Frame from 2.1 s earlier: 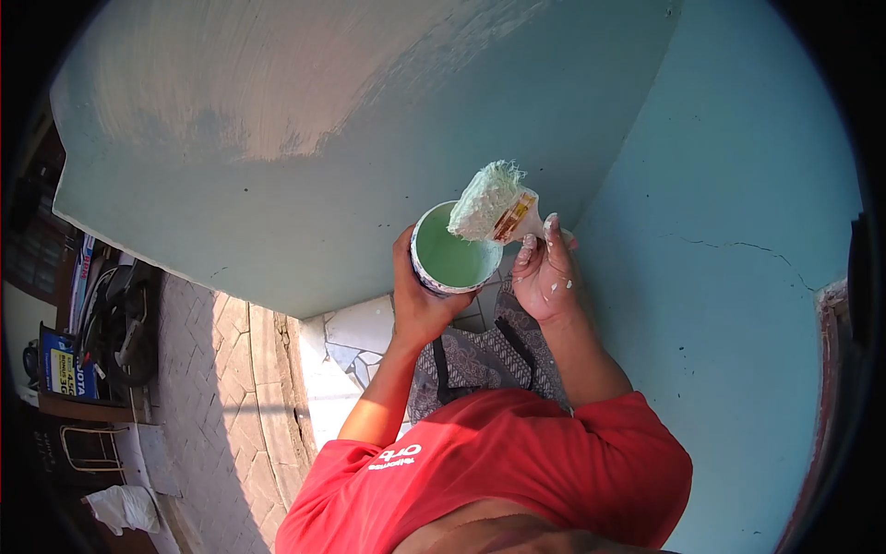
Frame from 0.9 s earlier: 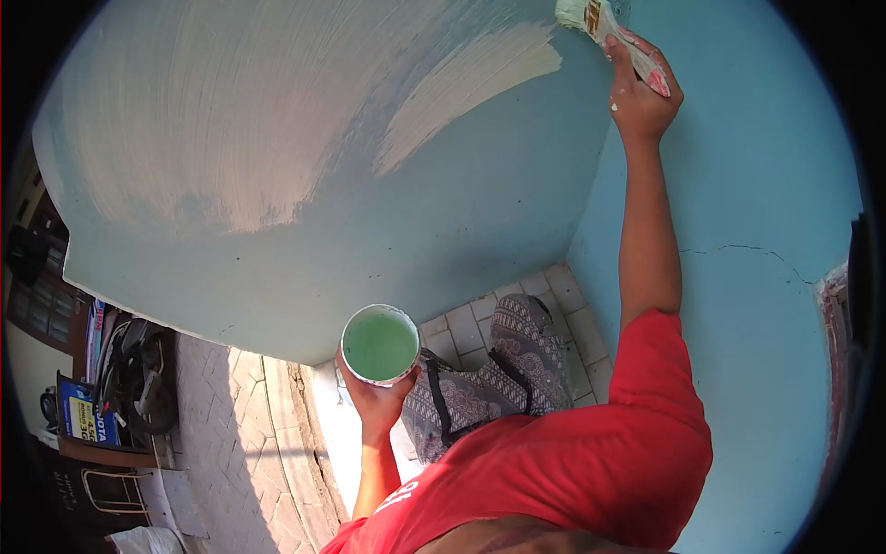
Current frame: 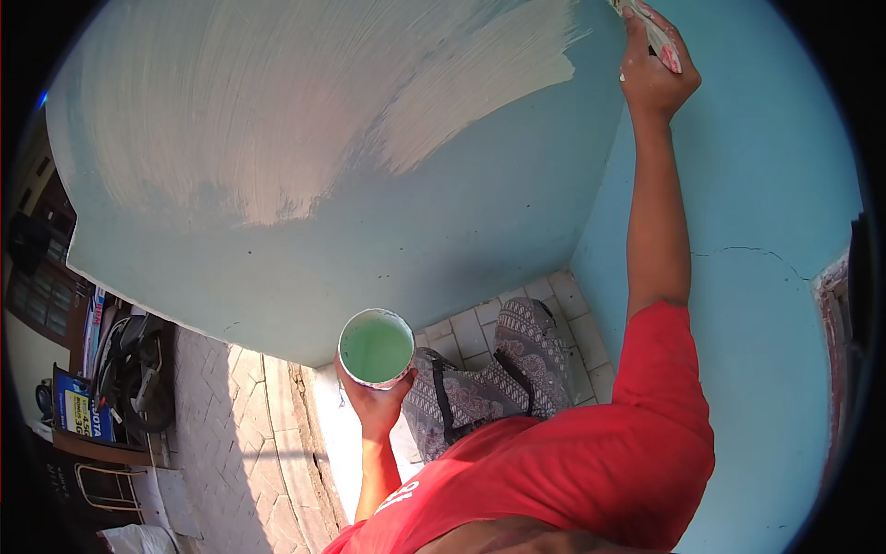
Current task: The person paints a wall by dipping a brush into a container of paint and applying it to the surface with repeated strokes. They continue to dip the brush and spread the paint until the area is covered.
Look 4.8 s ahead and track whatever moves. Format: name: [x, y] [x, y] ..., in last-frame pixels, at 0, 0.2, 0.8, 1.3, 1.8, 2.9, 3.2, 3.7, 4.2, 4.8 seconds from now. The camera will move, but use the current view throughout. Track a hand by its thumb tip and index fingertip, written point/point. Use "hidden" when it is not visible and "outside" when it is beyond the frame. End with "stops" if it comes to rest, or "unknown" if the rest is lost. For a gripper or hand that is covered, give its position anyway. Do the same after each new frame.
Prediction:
small round can of green paint: [377, 348] [380, 348] [374, 349] [379, 343] [367, 349] [328, 358] [326, 361] [329, 353] [329, 356] [322, 362]
paint-covered brush with white and red handle: [637, 14] [504, 44] [615, 8] [396, 230] [600, 111] [396, 224] [576, 132] [385, 256] [506, 184] [440, 185]
left hand: [413, 373]/[355, 340] [416, 373]/[357, 339] [411, 374]/[352, 340] [420, 370]/[361, 333] [409, 373]/[349, 340] [372, 374]/[334, 349] [368, 376]/[327, 351] [371, 364]/[333, 344] [369, 365]/[338, 348] [358, 371]/[328, 354]
right hand: [627, 14]/[634, 8] [505, 62]/[499, 54] [614, 14]/[617, 9] [413, 244]/[409, 235] [615, 122]/[619, 120] [404, 241]/[407, 230] [568, 145]/[579, 144] [392, 272]/[392, 267] [501, 190]/[506, 190] [447, 195]/[450, 190]

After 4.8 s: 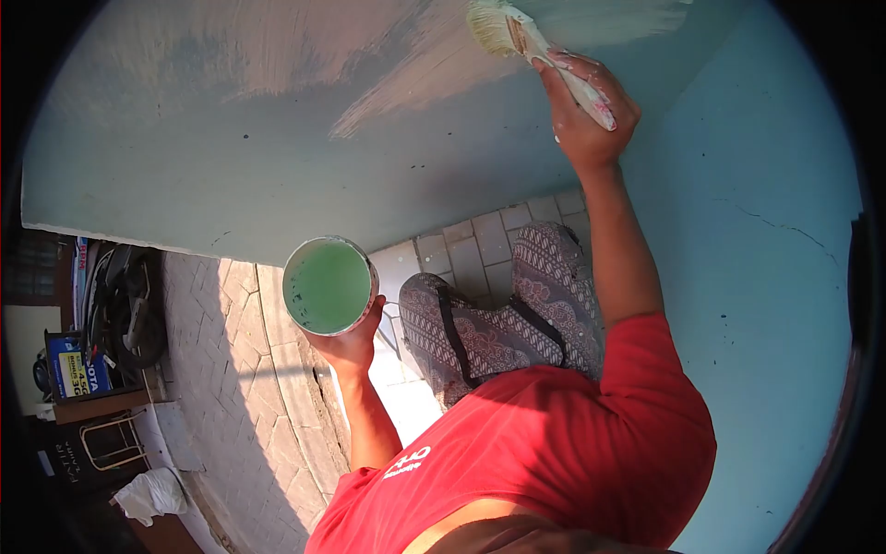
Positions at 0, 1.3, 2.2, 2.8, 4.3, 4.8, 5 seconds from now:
small round can of green paint: [331, 287] [352, 279] [375, 261] [394, 253] [401, 257] [393, 271] [407, 259]
paint-covered brush with white and red handle: [537, 48] [376, 128] [521, 101] [640, 60] [655, 49] hidden outside
left hand: [381, 296]/[340, 274] [410, 309]/[329, 267] [434, 294]/[343, 247] [455, 291]/[359, 236] [456, 301]/[361, 240] [450, 311]/[353, 250] [459, 307]/[368, 236]
right hand: [542, 64]/[555, 57] [390, 163]/[376, 157] [538, 122]/[542, 115] [627, 83]/[634, 77] [661, 73]/[668, 67] unknown

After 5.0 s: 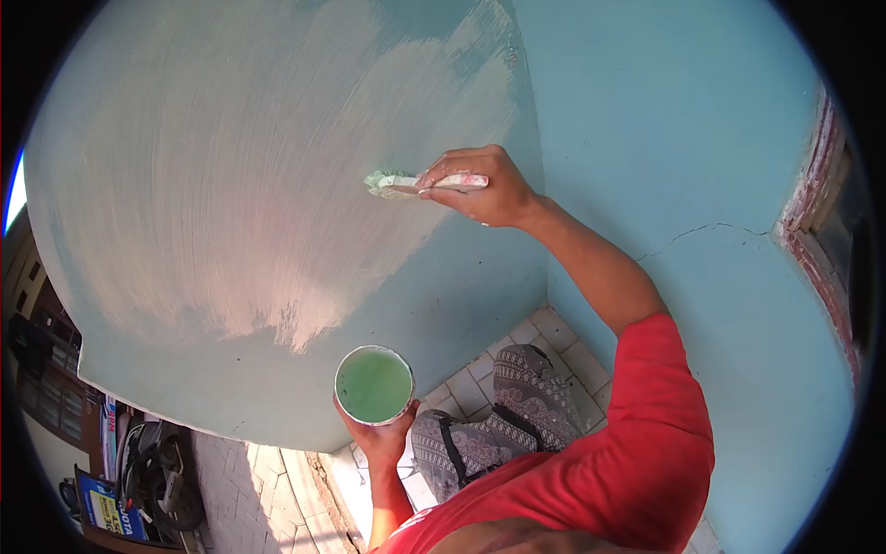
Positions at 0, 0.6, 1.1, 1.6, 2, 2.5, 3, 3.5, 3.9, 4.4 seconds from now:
small round can of green paint: [374, 385] [360, 404] [357, 408] [353, 407] [353, 402] [349, 401] [360, 388] [349, 403] [354, 404] [350, 398]
paint-covered brush with white and red handle: [417, 184] [444, 132] [520, 17] [405, 149] [400, 65] [394, 83] [389, 101] [403, 97] [371, 87] [285, 178]
left hand: [414, 407]/[350, 377] [406, 420]/[338, 394] [401, 427]/[341, 402] [398, 424]/[327, 398] [394, 420]/[328, 397] [393, 421]/[325, 394] [402, 410]/[333, 376] [395, 421]/[326, 395] [399, 425]/[328, 395] [395, 420]/[326, 387]
right hand: [426, 196]/[425, 186] [447, 149]/[444, 144] [521, 22]/[525, 14] [416, 162]/[413, 151] [404, 82]/[398, 76] outside [397, 104]/[396, 96] [411, 118]/[401, 113] [375, 99]/[375, 88] [303, 190]/[297, 188]

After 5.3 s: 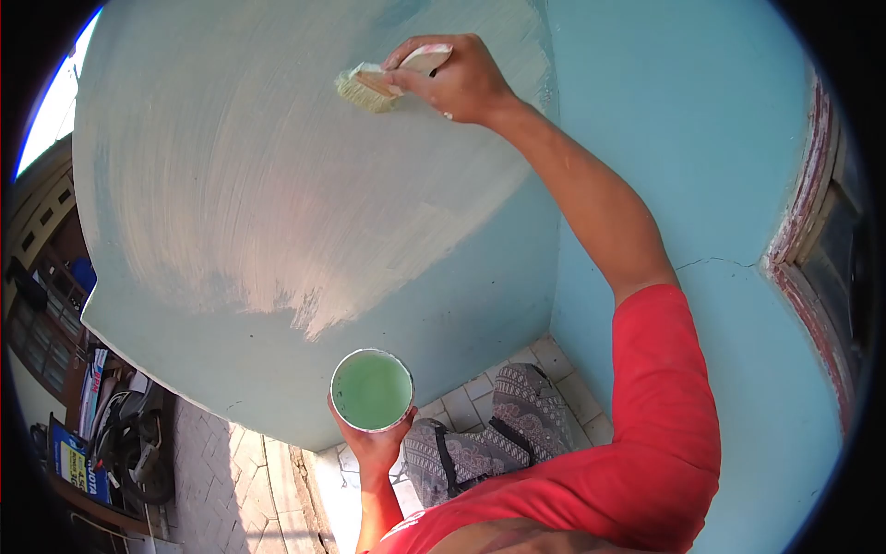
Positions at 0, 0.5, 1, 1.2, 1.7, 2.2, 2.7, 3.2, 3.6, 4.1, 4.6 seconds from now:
small round can of green paint: [372, 391] [360, 401] [367, 396] [360, 401] [357, 402] [367, 392] [366, 392] [354, 405] [363, 400] [352, 414] [356, 410]
paint-covered brush with white and red handle: [388, 78] [404, 14] hidden hidden hidden [411, 26] [363, 172] [366, 257] [371, 310] [550, 111] [500, 215]
left hand: [414, 412]/[349, 379] [402, 421]/[336, 392] [410, 420]/[342, 387] [404, 422]/[334, 391] [399, 423]/[332, 393] [407, 414]/[342, 379] [405, 415]/[341, 381] [397, 423]/[334, 397] [401, 418]/[357, 389] [396, 431]/[349, 404] [401, 423]/[361, 401]
right hand: [396, 72]/[398, 69] [403, 18]/[400, 16] outside outside outside [412, 25]/[420, 17] [381, 190]/[365, 184] outside [381, 311]/[373, 305] [547, 116]/[553, 109] [504, 222]/[509, 213]

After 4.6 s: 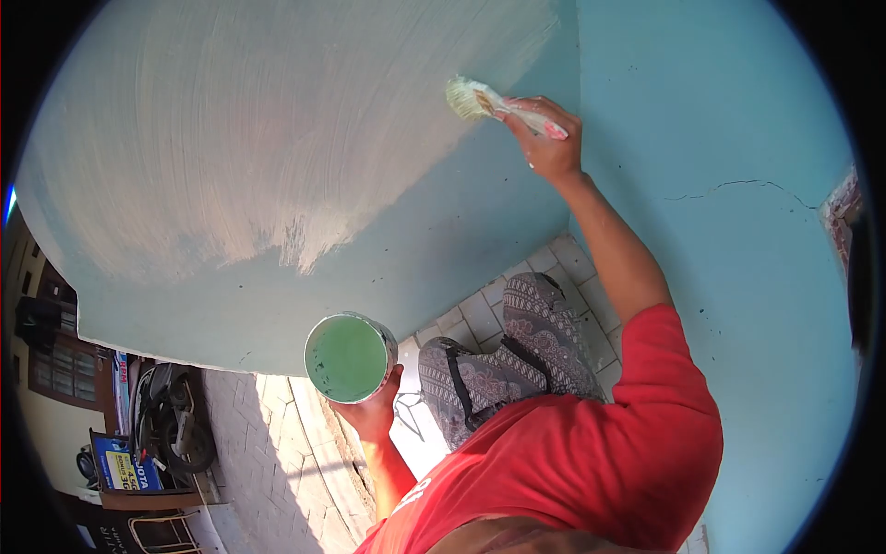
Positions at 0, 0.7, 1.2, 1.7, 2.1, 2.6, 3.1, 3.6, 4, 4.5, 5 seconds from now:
small round can of green paint: [349, 359] [370, 337] [373, 335] [366, 344] [358, 347] [343, 363] [338, 364] [338, 366] [328, 378] [333, 370] [328, 380]
paint-covered brush with white and red handle: [498, 107] [457, 195] [471, 172] [581, 101] [383, 255] [511, 139] [392, 241] [375, 259] [441, 177] [342, 278] [525, 10]
left hand: [400, 368]/[354, 347] [423, 353]/[376, 325] [423, 351]/[377, 324] [412, 356]/[373, 336] [407, 356]/[366, 337] [388, 372]/[349, 353] [382, 373]/[339, 351] [379, 376]/[338, 353] [372, 386]/[332, 366] [373, 379]/[335, 360] [366, 384]/[331, 370]
right hand: [504, 115]/[509, 103] [464, 210]/[463, 203] [469, 191]/[468, 184] [568, 110]/[572, 108] [387, 277]/[381, 269] [508, 148]/[507, 145] [399, 252]/[397, 248] [379, 282]/[370, 274] [445, 184]/[446, 180] [354, 296]/[343, 293] [523, 14]/[523, 9]

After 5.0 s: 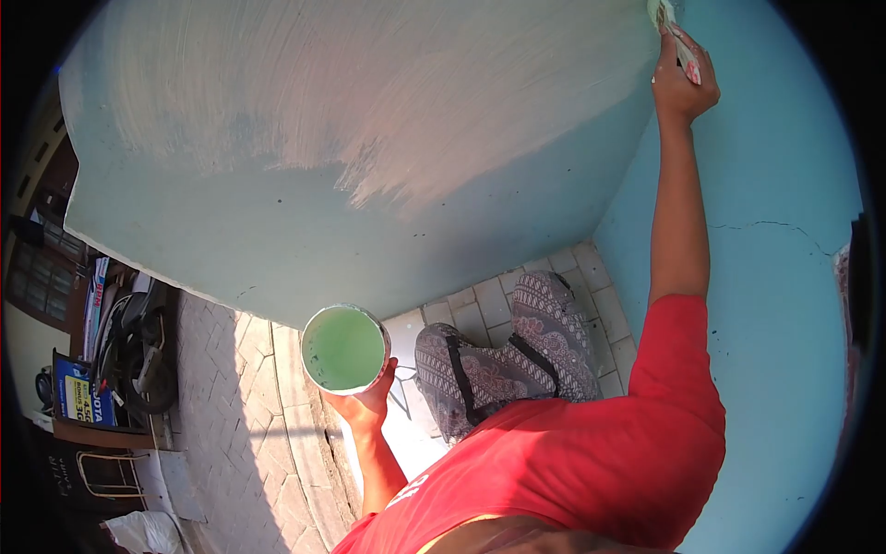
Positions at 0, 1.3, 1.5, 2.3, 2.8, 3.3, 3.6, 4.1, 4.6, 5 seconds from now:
small round can of green paint: [346, 349] [352, 336] [350, 339] [346, 344] [347, 342] [358, 342] [360, 343] [371, 344] [391, 339] [390, 345]
paint-covered brush with white and red handle: [670, 30] [337, 219] [399, 118] [319, 226] outside [472, 153] [698, 42] [463, 230] [511, 192] [656, 136]
left hand: [391, 362]/[353, 338] [405, 353]/[334, 325] [405, 358]/[336, 329] [391, 357]/[351, 334] [399, 358]/[331, 331] [407, 358]/[366, 328] [416, 356]/[369, 331] [428, 363]/[372, 325] [452, 362]/[402, 325] [450, 370]/[387, 330]
right hand: [666, 32]/[669, 28] [347, 243]/[334, 239] [403, 128]/[404, 117] [336, 242]/[324, 239] [664, 3]/[668, 1] [475, 166]/[475, 159] [692, 48]/[696, 47] [472, 252]/[468, 245] [510, 222]/[508, 216] [654, 146]/[662, 145]

